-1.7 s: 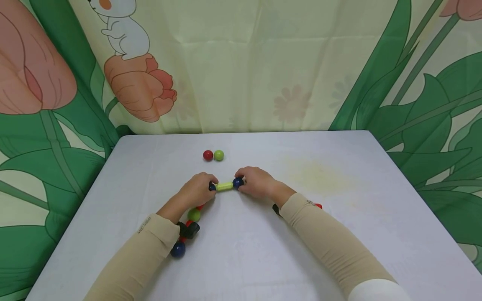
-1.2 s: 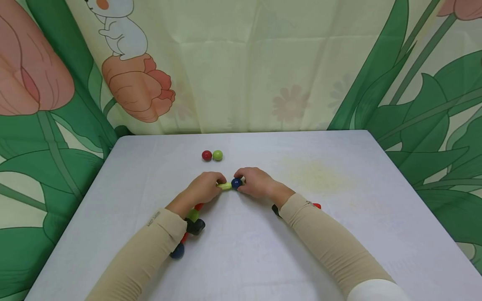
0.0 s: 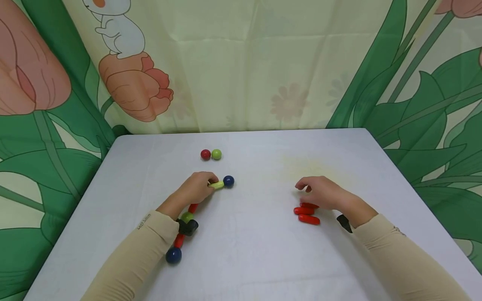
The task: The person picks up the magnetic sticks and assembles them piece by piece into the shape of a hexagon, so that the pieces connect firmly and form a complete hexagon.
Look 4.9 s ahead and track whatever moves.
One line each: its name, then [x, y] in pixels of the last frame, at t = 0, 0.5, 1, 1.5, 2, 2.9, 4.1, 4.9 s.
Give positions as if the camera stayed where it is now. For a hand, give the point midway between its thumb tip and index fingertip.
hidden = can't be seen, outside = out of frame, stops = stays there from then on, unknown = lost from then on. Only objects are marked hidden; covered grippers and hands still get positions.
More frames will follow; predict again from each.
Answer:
chain of magnetic sticks and balls: [187, 217] [187, 217] [186, 218] [186, 220] [186, 220] [185, 221] [197, 211] [196, 210]
blue magnetic ball: [229, 181] [228, 181] [228, 185] [229, 184] [231, 184] [230, 184] [228, 179] [221, 176]
red magnetic stick: [309, 205] [309, 204] [304, 197] [289, 192] [264, 185] [245, 182] [241, 181] [233, 178]
left hand: [217, 186] [217, 187] [217, 187] [218, 189] [219, 189] [220, 190] [236, 184] [227, 180]
right hand: [301, 195] [318, 208] [313, 200] [297, 194] [271, 187] [253, 182] [254, 181] [265, 183]

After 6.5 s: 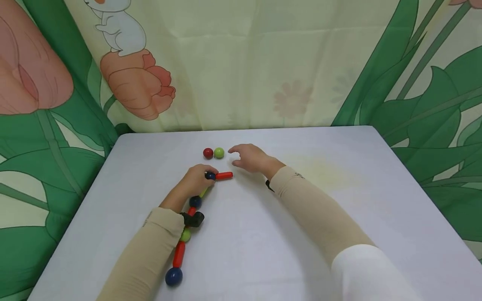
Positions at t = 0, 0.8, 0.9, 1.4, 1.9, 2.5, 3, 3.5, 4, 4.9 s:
green magnetic ball: [219, 153] [218, 153] [222, 155] [240, 166] [243, 175] [238, 176] stops
left hand: [218, 178] [218, 179] [218, 179] [217, 179] [218, 180] [219, 180] [219, 180] [219, 181] [220, 180] [229, 179]
right hand: [233, 158] [220, 155] [223, 156] [240, 166] [243, 176] [239, 176] [250, 174] [277, 179] [301, 195] [309, 207]

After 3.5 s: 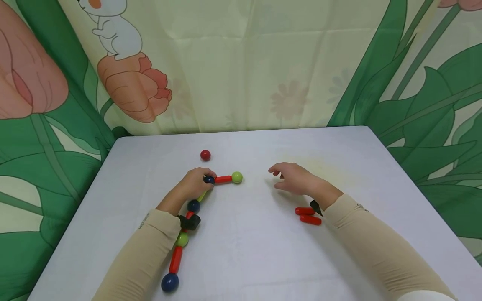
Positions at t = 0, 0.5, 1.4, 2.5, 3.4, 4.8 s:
chain of magnetic sticks and balls: [190, 215] [190, 214] [189, 223] [186, 226] [186, 229] [174, 237]
red magnetic stick: [223, 180] [223, 180] [225, 178] [222, 180] [224, 179] [203, 181]
green magnetic ball: [236, 177] [237, 177] [236, 176] [232, 179] [233, 178] [212, 178]
red magnetic stick: [304, 211] [304, 211] [300, 206] [257, 183] [244, 178] [224, 175]
left hand: [216, 182] [218, 182] [226, 180] [224, 182] [227, 181] [206, 183]
right hand: [274, 180] [299, 196] [306, 207] [263, 185] [251, 178] [219, 160]

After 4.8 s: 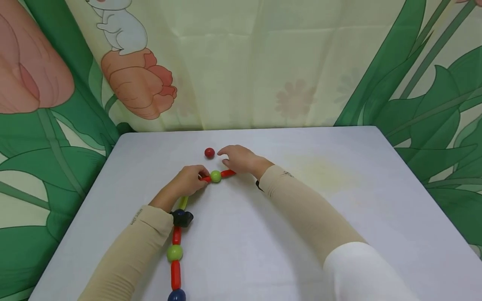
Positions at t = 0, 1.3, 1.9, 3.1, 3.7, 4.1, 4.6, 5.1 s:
chain of magnetic sticks and balls: [177, 235] [175, 236] [176, 237] [177, 244] stops
red magnetic ball: [209, 153] [213, 159] [243, 163] [260, 177] [257, 178] [250, 178] [245, 178] [245, 178]
left hand: [209, 181] [208, 182] [208, 183] [227, 178] stops
right hand: [223, 158] [215, 159] [246, 164] [262, 178] [258, 179] [251, 180] [246, 178] [246, 178]

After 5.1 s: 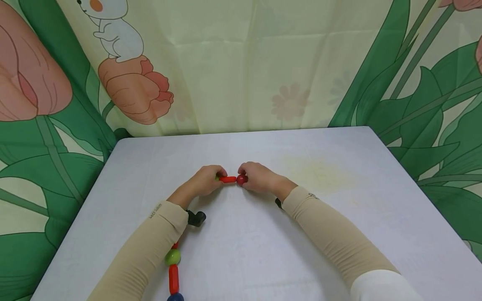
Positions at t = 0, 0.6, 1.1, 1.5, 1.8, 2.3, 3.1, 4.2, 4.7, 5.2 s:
chain of magnetic sticks and balls: [175, 247] [175, 247] [176, 248] [177, 255] [177, 256] [177, 256] [176, 257] [176, 257] [176, 257] [176, 237]
red magnetic stick: [308, 221] [308, 221] [308, 221] [308, 221] [310, 222] [301, 210] [275, 192] [257, 187] stops
left hand: [226, 182] [227, 183] [228, 182] [232, 182] [232, 183] [233, 184] [234, 185] [233, 186] [233, 185] [207, 203]
right hand: [243, 179] [250, 178] [279, 189] [299, 206] [309, 219] [305, 214] [278, 195] [261, 188] stops

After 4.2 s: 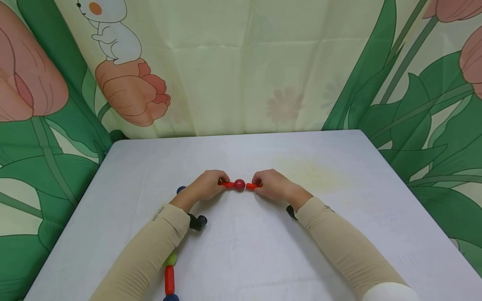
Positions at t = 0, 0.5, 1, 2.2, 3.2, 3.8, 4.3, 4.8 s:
chain of magnetic sticks and balls: [172, 258] [172, 258] [172, 238] [176, 217] [184, 220] [182, 222] stops
red magnetic stick: [253, 187] [252, 186] [252, 187] [252, 189] [251, 194] [246, 202] [241, 206] [238, 208]
left hand: [230, 187] [230, 187] [203, 204] [196, 253] [228, 239] [228, 229] stops
right hand: [256, 189] [254, 189] [254, 189] [256, 190] [251, 190] [241, 193] stops

